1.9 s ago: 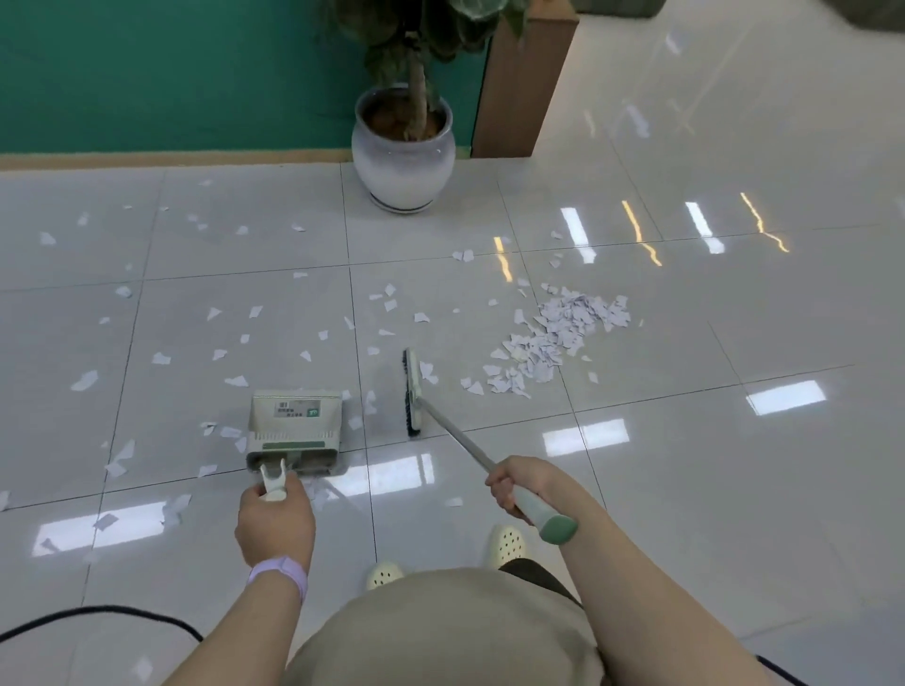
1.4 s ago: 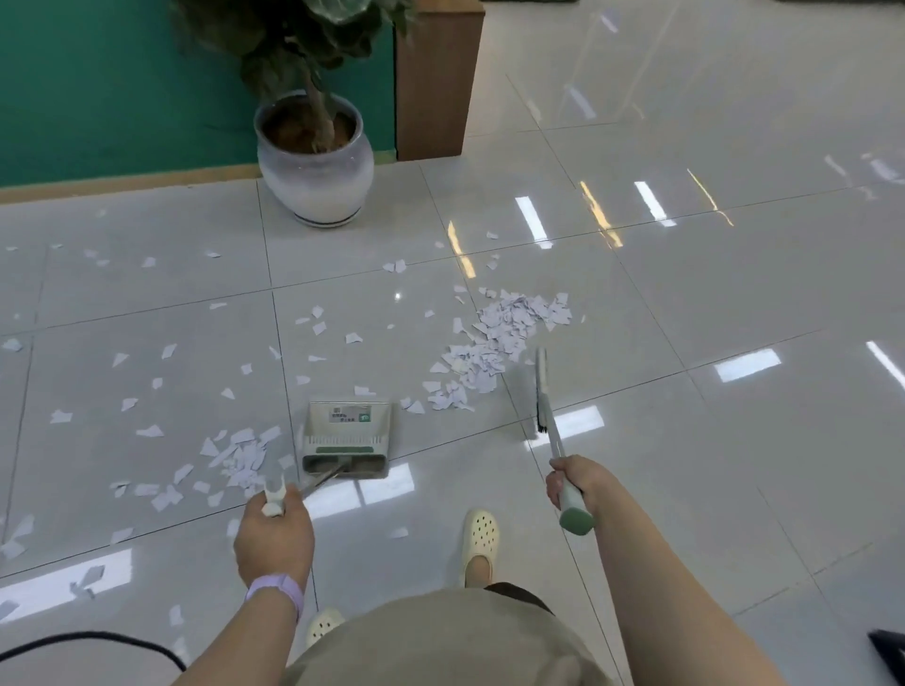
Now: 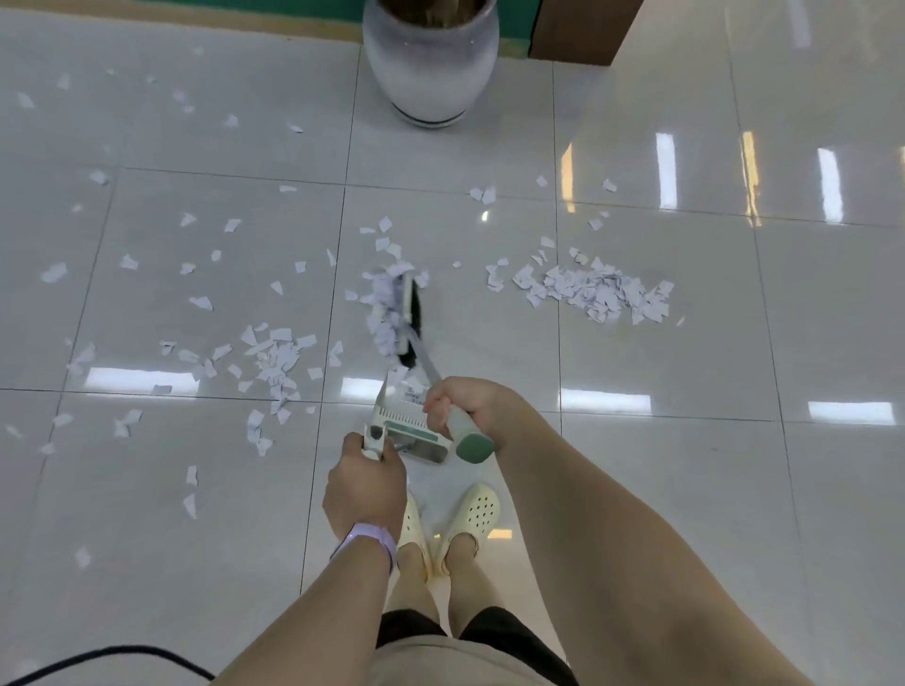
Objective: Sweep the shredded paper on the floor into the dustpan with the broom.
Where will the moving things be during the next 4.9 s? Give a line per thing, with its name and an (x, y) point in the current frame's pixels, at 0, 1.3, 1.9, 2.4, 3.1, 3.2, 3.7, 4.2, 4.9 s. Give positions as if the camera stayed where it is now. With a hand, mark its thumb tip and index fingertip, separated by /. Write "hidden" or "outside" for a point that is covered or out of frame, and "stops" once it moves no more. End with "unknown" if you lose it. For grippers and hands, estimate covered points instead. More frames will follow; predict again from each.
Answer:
broom with green-tipped handle: (420, 352) (844, 340) (839, 275) (879, 241) (814, 239) (804, 230) (611, 203) (557, 141) (848, 88)
long-handled white dustpan: (406, 433) (521, 370) (601, 246) (585, 269) (622, 243) (626, 238) (551, 256) (474, 278) (638, 164)
pile of shredded white paper: (597, 290) (597, 290) (613, 283) (616, 279) (616, 279) (618, 274) (485, 265) (297, 280) (297, 280)
left hand: (382, 440)/(375, 458) (435, 426)/(434, 445) (509, 302)/(483, 316) (531, 257)/(513, 283) (569, 259)/(562, 278) (571, 268)/(571, 289) (515, 328)/(521, 355) (453, 322)/(448, 350) (580, 188)/(584, 219)
right hand: (432, 417)/(434, 403) (858, 401)/(883, 406) (881, 360)/(896, 362) (873, 316)/(890, 309) (799, 305)/(791, 300) (780, 293)/(775, 283) (614, 269)/(605, 263) (605, 199)/(612, 186) (815, 143)/(813, 139)

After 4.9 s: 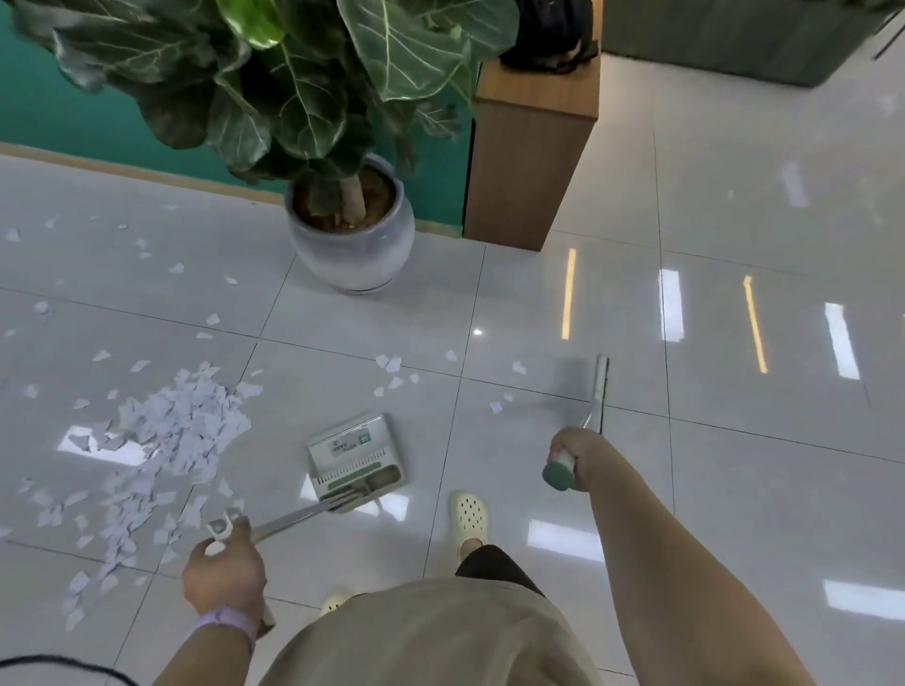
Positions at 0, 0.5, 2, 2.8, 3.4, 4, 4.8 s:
broom with green-tipped handle: (591, 412) (540, 379) (264, 397) (74, 371) outside outside outside
long-handled white dustpan: (353, 465) (409, 432) (107, 560) outside outside outside outside
pile of shredded white paper: (181, 427) (181, 427) (181, 427) (181, 427) outside outside outside
left hand: (235, 515)/(243, 544) (313, 471)/(321, 506) (35, 647)/(50, 663) outside outside outside outside
right hand: (557, 463)/(554, 459) (524, 432)/(520, 425) (283, 412)/(271, 408) (28, 405)/(16, 388) outside outside outside

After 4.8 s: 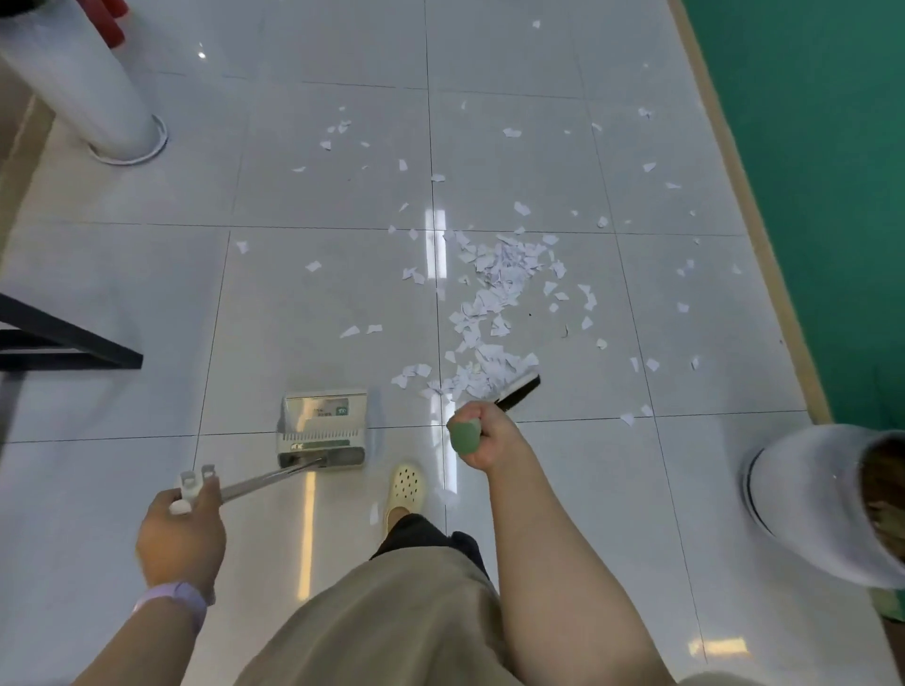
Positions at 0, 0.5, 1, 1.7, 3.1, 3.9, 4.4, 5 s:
broom with green-tipped handle: (499, 400) (451, 281) (396, 375) (254, 668) (239, 439) (307, 221) (84, 147) (159, 157)
long-handled white dustpan: (322, 433) (283, 346) (246, 312) (195, 412) (139, 252) (201, 253) (69, 232) (19, 208)
pile of shredded white paper: (492, 304) (449, 218) (473, 267) (473, 267) (473, 267) (355, 171) (472, 264) (472, 264)
left hand: (206, 476)/(202, 503) (205, 353)/(198, 370) (179, 283)/(170, 295) (144, 379)/(135, 386) (97, 227)/(91, 234) (103, 217)/(98, 233) outside outside
right hand: (460, 425)/(473, 417) (445, 328)/(460, 326) (363, 433)/(376, 441) outside (159, 487)/(172, 500) (243, 273)/(247, 263) (106, 226)/(114, 216) (178, 207)/(181, 196)

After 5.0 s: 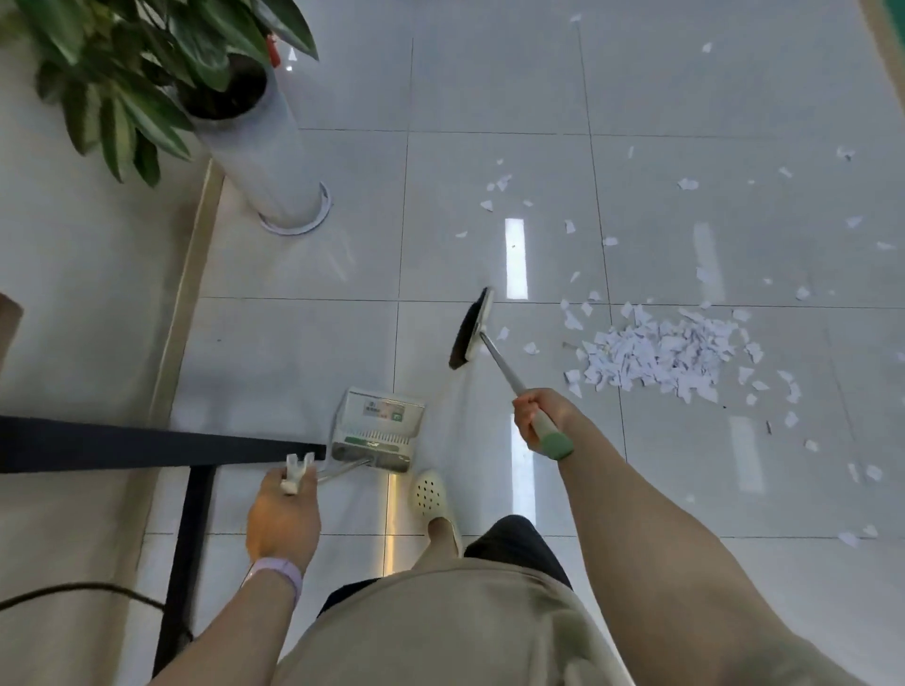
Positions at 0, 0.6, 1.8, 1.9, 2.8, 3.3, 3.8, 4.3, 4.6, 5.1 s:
broom with green-tipped handle: (493, 352) (465, 299) (494, 73) (459, 55) (653, 53) outside outside outside outside outside
long-handled white dustpan: (375, 433) (389, 351) (435, 127) (414, 118) (479, 63) outside outside outside outside outside
left hand: (310, 466)/(307, 484) (329, 378)/(325, 393) (370, 142)/(365, 161) (355, 121)/(348, 140) (439, 38)/(422, 63) outside/(467, 5) outside outside outside outside
right hand: (515, 411)/(529, 406) (507, 378)/(524, 371) (507, 129)/(514, 127) (480, 116)/(486, 109) (678, 90)/(691, 90) (595, 3)/outside (551, 6)/outside (595, 1)/outside outside outside

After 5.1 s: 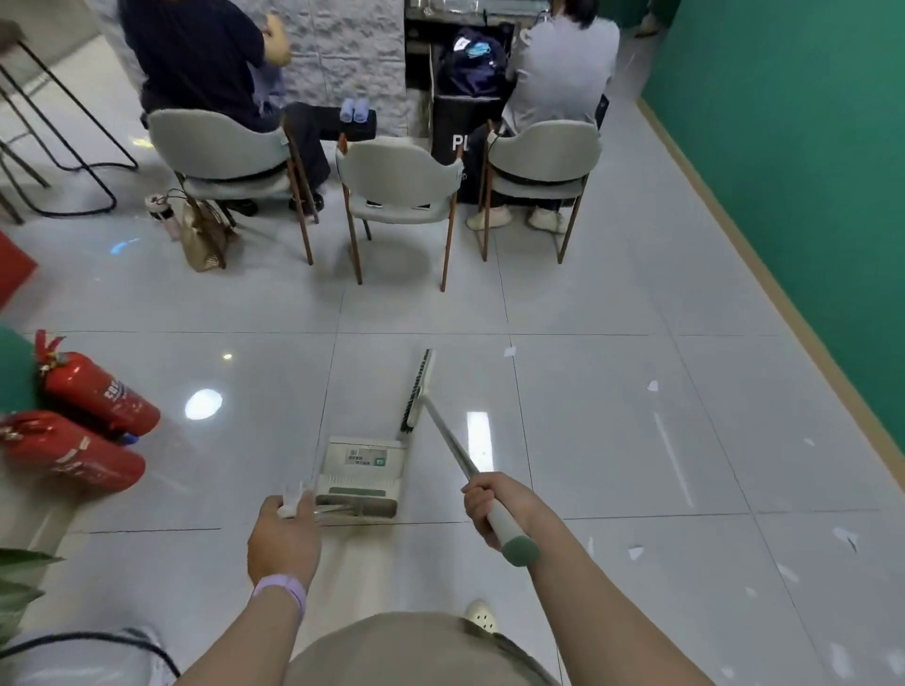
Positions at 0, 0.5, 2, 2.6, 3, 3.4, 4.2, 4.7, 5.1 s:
broom with green-tipped handle: (437, 419) (446, 331) (621, 284) (617, 200) (688, 266) (784, 301) (847, 263) (892, 347) outside
long-handled white dustpan: (359, 481) (384, 381) (486, 243) (565, 206) (613, 213) (698, 240) (794, 244) (832, 256) (890, 269)
left hand: (305, 488)/(295, 506) (348, 392)/(339, 401) (455, 234)/(449, 246) (524, 190)/(516, 202) (594, 196)/(584, 200) (676, 217)/(664, 223) (765, 215)/(752, 220) (816, 234)/(801, 237) (860, 237)/(845, 240)
right hand: (462, 499)/(482, 491) (463, 376)/(474, 380) (573, 288)/(583, 280) (603, 230)/(615, 232) (660, 280)/(665, 277) (725, 300)/(737, 297) (818, 274)/(822, 275) (847, 347)/(853, 343) outside

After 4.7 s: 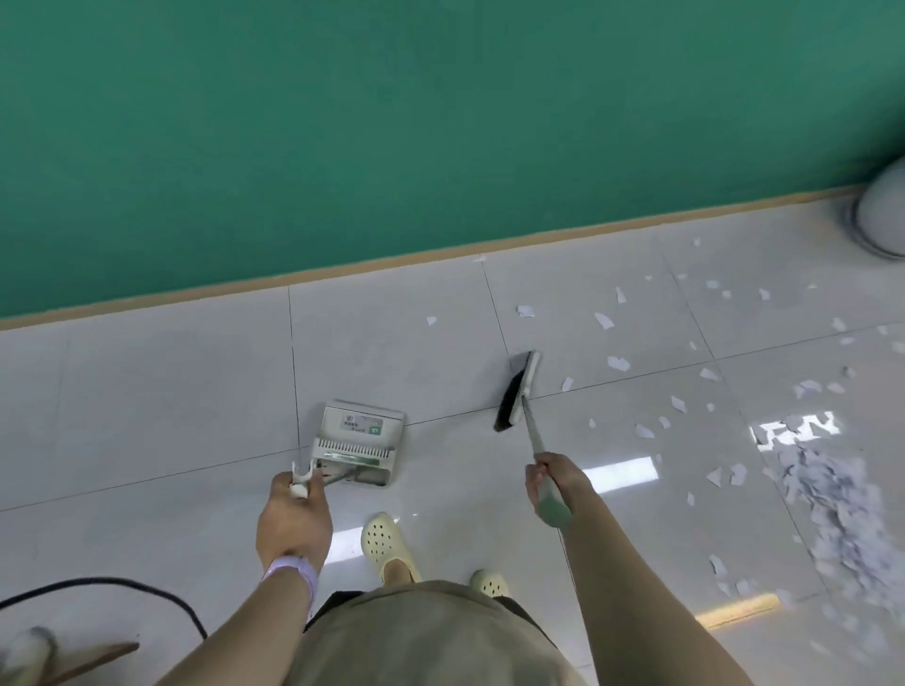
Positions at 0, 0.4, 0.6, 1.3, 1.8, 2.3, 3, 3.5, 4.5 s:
broom with green-tipped handle: (526, 409) (523, 352) (465, 294) (470, 234) (605, 265) (582, 193) (445, 139) (577, 189) (723, 280)
long-handled white dustpan: (356, 444) (385, 364) (392, 335) (415, 271) (487, 260) (511, 217) (361, 193) (431, 204) (593, 233)
left hand: (311, 472)/(307, 488) (315, 392)/(312, 407) (329, 361)/(325, 378) (356, 279)/(344, 301) (439, 255)/(429, 269) (447, 217)/(441, 225) (305, 194)/(296, 209) (383, 188)/(370, 202) (559, 181)/(536, 190)
right hand: (532, 465)/(537, 468) (513, 396)/(519, 397) (485, 349)/(489, 353) (475, 270)/(486, 265) (625, 306)/(632, 309) (569, 215)/(571, 215) (448, 161)/(456, 165) (604, 221)/(607, 250) (698, 324)/(701, 326)

